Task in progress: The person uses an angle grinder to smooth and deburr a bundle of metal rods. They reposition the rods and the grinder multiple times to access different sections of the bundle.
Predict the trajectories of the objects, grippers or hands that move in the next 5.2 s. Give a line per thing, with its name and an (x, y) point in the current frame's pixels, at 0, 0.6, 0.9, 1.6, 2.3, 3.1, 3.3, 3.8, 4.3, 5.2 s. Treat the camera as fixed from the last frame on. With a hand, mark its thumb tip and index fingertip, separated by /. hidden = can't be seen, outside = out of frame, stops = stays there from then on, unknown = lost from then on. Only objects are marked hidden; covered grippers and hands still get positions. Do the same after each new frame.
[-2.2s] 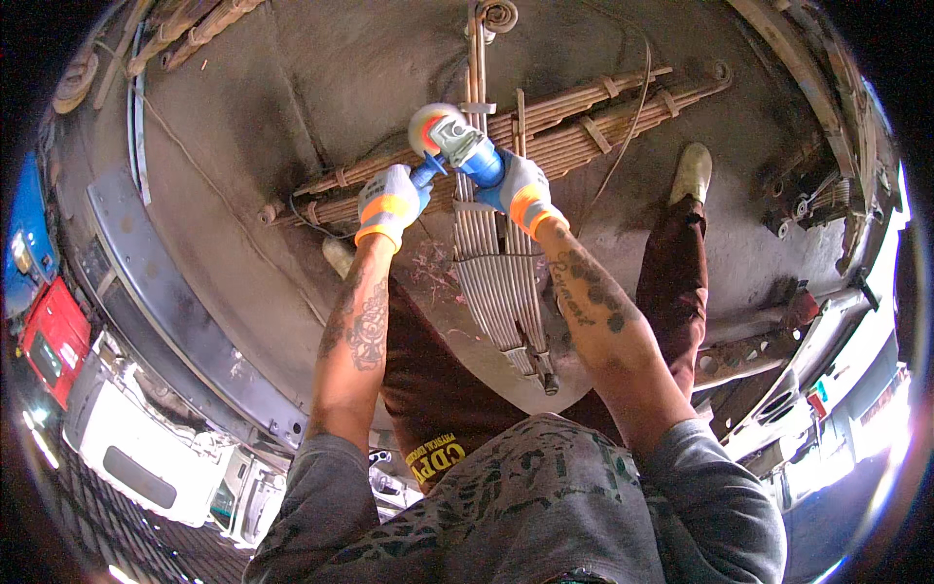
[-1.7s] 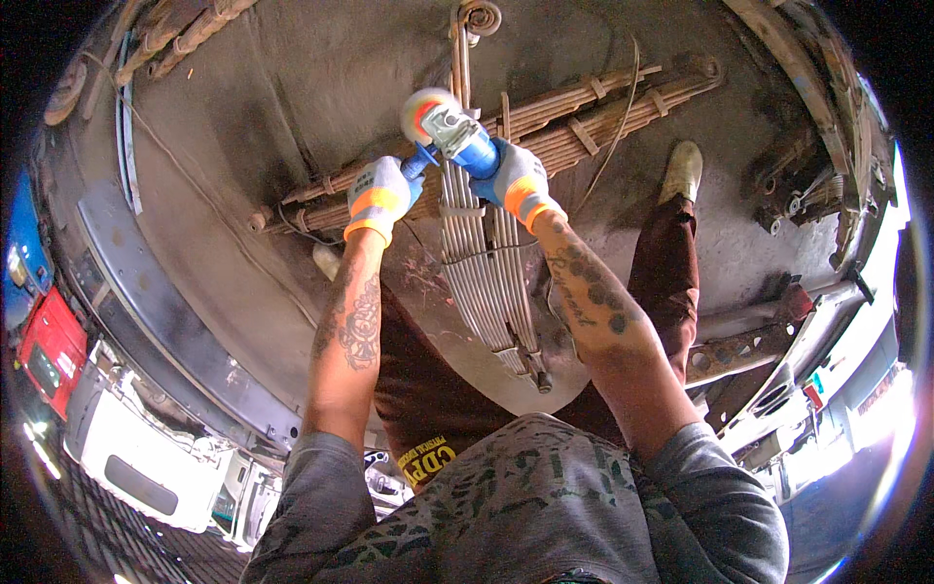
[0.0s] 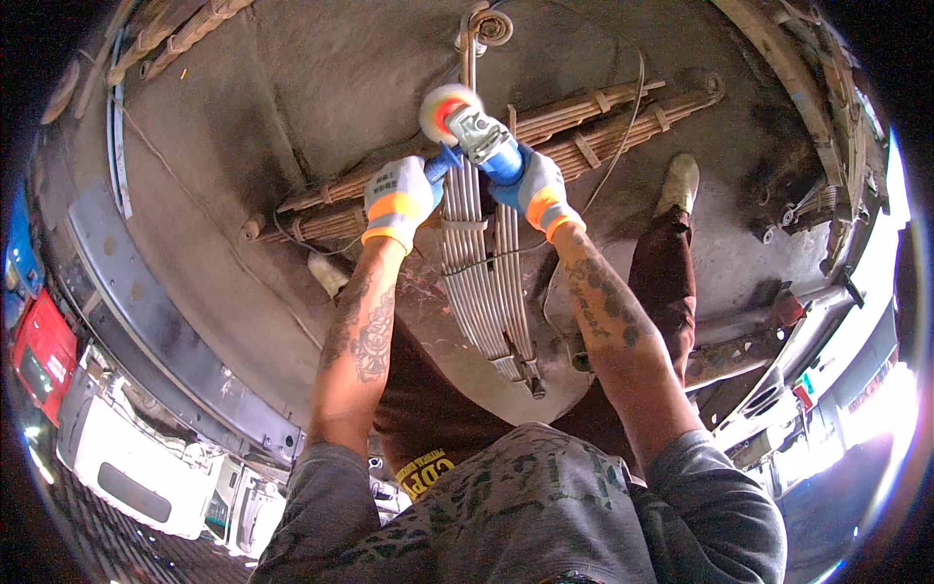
blue and orange angle grinder: (490, 146) (471, 145) (474, 145) (492, 144) (487, 143) (485, 144) (485, 139) (486, 124) (497, 143) (493, 136)
left hand: (441, 178)/(423, 177) (418, 172)/(403, 172) (421, 168)/(404, 162) (454, 179)/(440, 159) (449, 179)/(434, 155) (446, 171)/(431, 147) (448, 165)/(433, 141) (447, 145)/(430, 121) (462, 164)/(449, 134) (456, 161)/(441, 130)
right hand: (493, 187)/(503, 151) (464, 177)/(476, 151) (460, 178)/(476, 152) (468, 186)/(473, 157) (462, 180)/(467, 153) (461, 178)/(468, 149) (458, 177)/(466, 152) (457, 161)/(462, 139) (468, 177)/(477, 152) (464, 173)/(470, 149)

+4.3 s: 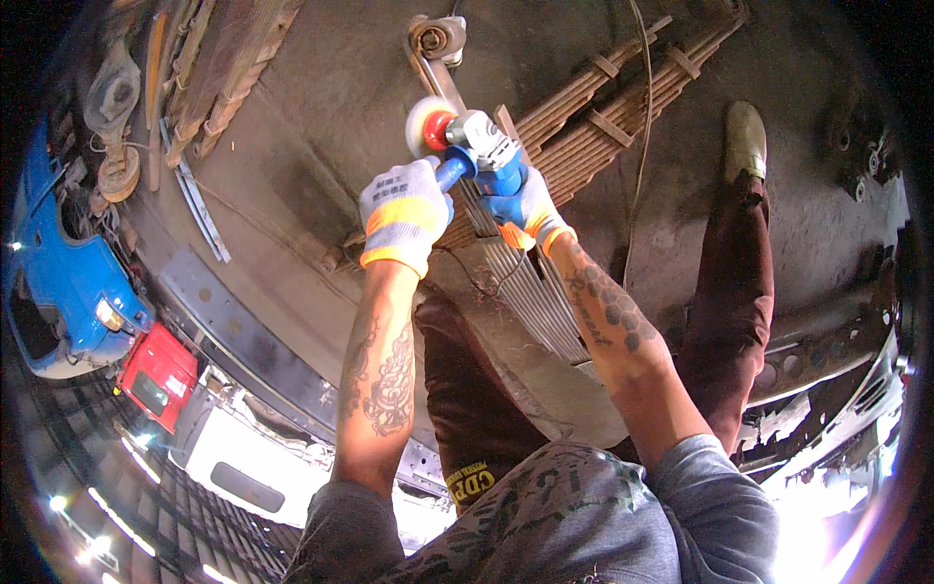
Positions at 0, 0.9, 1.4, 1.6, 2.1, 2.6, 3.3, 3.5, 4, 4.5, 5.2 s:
blue and orange angle grinder: (493, 158) (486, 152) (473, 129) (468, 118) (473, 102) (431, 93) (494, 161) (493, 147) (471, 139) (452, 92) (498, 149)
left hand: (446, 197)/(429, 169) (437, 197)/(419, 169) (422, 170)/(403, 146) (412, 159)/(396, 139) (414, 138)/(400, 120) (363, 131)/(355, 125) (439, 205)/(427, 185) (438, 186)/(426, 169) (418, 191)/(405, 176) (408, 156)/(396, 146) (432, 171)/(433, 163)
right hand: (480, 199)/(489, 168) (473, 197)/(480, 167) (463, 175)/(470, 146) (455, 166)/(465, 138) (461, 148)/(472, 124) (427, 140)/(436, 120) (480, 205)/(490, 173) (483, 192)/(491, 163) (472, 183)/(481, 149) (470, 134)/(480, 121) (488, 188)/(499, 166)

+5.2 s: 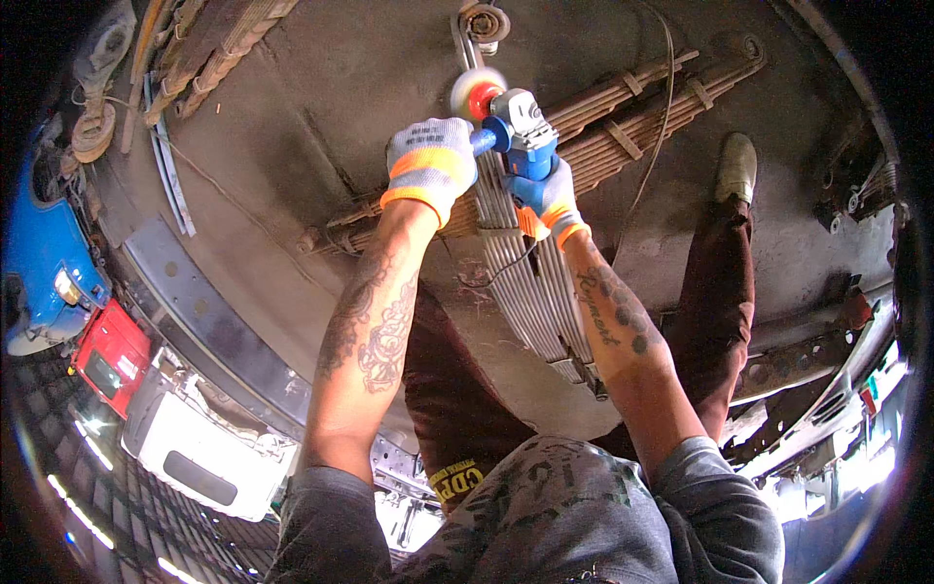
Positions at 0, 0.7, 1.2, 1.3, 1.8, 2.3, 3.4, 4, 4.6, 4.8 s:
blue and orange angle grinder: (528, 142) (521, 156) (511, 155) (505, 154) (505, 134) (494, 119) (473, 50) (481, 56) (477, 74) (475, 73)
left hand: (465, 152)/(465, 144) (452, 164)/(445, 145) (444, 169)/(437, 153) (440, 168)/(433, 153) (439, 141)/(426, 129) (429, 135)/(414, 122) (398, 70)/(387, 55) (405, 56)/(395, 43) (399, 77)/(390, 63) (398, 74)/(391, 55)
right hand: (508, 179)/(519, 159) (498, 185)/(519, 166) (496, 188)/(525, 166) (493, 187)/(522, 164) (489, 167)/(517, 144) (479, 156)/(508, 135) (452, 91)/(474, 71) (451, 91)/(474, 78) (449, 114)/(470, 97) (449, 114)/(471, 97)

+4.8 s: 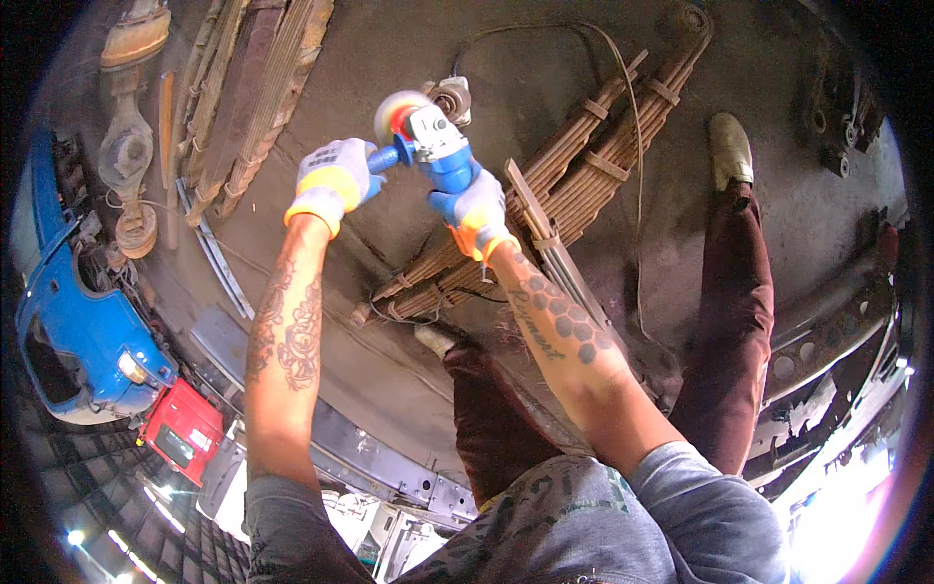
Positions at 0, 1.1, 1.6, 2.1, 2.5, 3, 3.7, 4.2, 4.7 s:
blue and orange angle grinder: (445, 152) (441, 148) (441, 112) (417, 158) (439, 137) (427, 134) (439, 122) (425, 134) (415, 160)
left hand: (379, 175)/(370, 159) (382, 183)/(368, 169) (367, 136)/(362, 116) (351, 185)/(343, 170) (359, 141)/(357, 132) (350, 122)/(349, 118) (364, 106)/(362, 101) (354, 143)/(352, 134) (351, 181)/(343, 173)
right hand: (434, 194)/(451, 171) (435, 190)/(446, 172) (430, 155)/(438, 141) (407, 201)/(423, 177) (416, 172)/(428, 158) (400, 166)/(416, 148) (413, 152)/(424, 141) (404, 167)/(418, 153) (405, 198)/(417, 182)

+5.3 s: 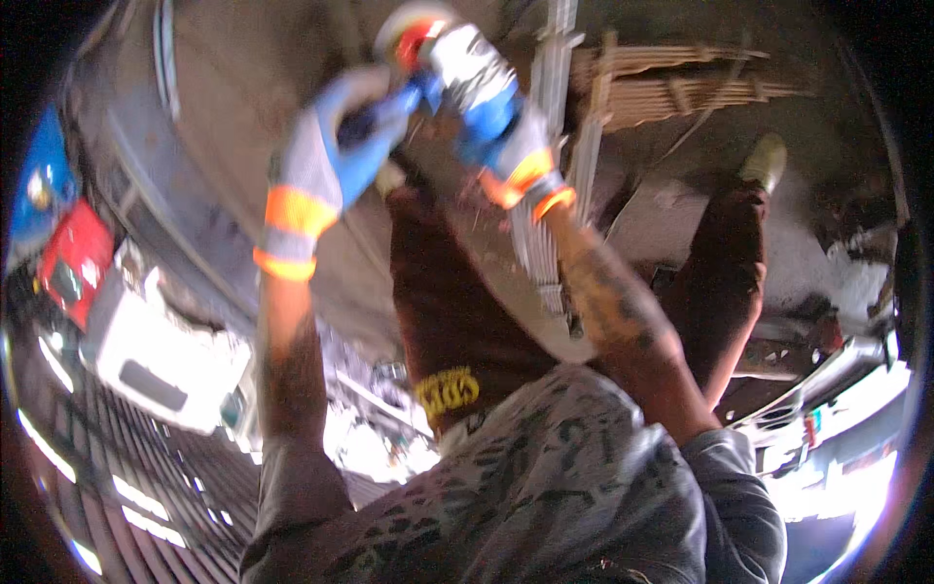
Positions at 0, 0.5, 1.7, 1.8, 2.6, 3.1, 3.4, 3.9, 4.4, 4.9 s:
blue and orange angle grinder: (482, 93) (518, 50) (388, 139) (391, 129) (328, 112) (517, 101) (532, 117) (506, 128) (483, 220) (489, 219)
left hand: (404, 121)/(386, 81) (377, 232)/(354, 185) (332, 270)/(312, 244) (338, 272)/(319, 245) (344, 248)/(331, 221) (363, 270)/(366, 253) (394, 252)/(397, 244) (400, 237)/(408, 234) (379, 237)/(380, 234) (377, 255)/(371, 230)
right hand: (458, 134)/(474, 106) (474, 90)/(496, 69) (382, 162)/(392, 152) (388, 155)/(397, 147) (333, 139)/(339, 130) (505, 141)/(516, 132) (516, 154)/(527, 147) (494, 166)/(508, 153) (454, 258)/(472, 242) (447, 246)/(464, 236)

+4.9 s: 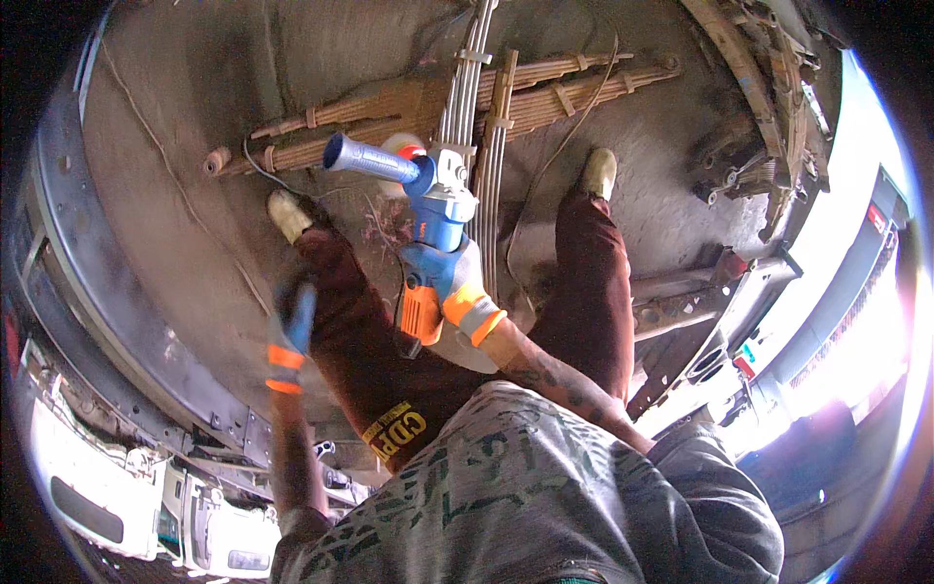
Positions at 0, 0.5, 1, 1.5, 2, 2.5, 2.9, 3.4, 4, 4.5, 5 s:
blue and orange angle grinder: (441, 212) (225, 202) (335, 132) (427, 96) (423, 135) (459, 135) (488, 155) (482, 154) (470, 152) stops
left hand: (314, 291)/(302, 267) (229, 332)/(201, 264) (347, 261)/(336, 200) (371, 183)/(382, 134) (395, 223)/(418, 217) (430, 132)/(439, 102) (478, 128)/(474, 120) (468, 128)/(466, 121) (454, 126)/(454, 118) (453, 131)/(450, 126) (449, 128)/(444, 122)
right hand: (404, 246)/(416, 236) (185, 258)/(204, 243) (310, 177)/(329, 153) (391, 124)/(402, 113) (396, 170)/(400, 159) (428, 151)/(444, 131) (453, 153)/(460, 146) (452, 156)/(459, 147) (440, 154)/(450, 146) stops

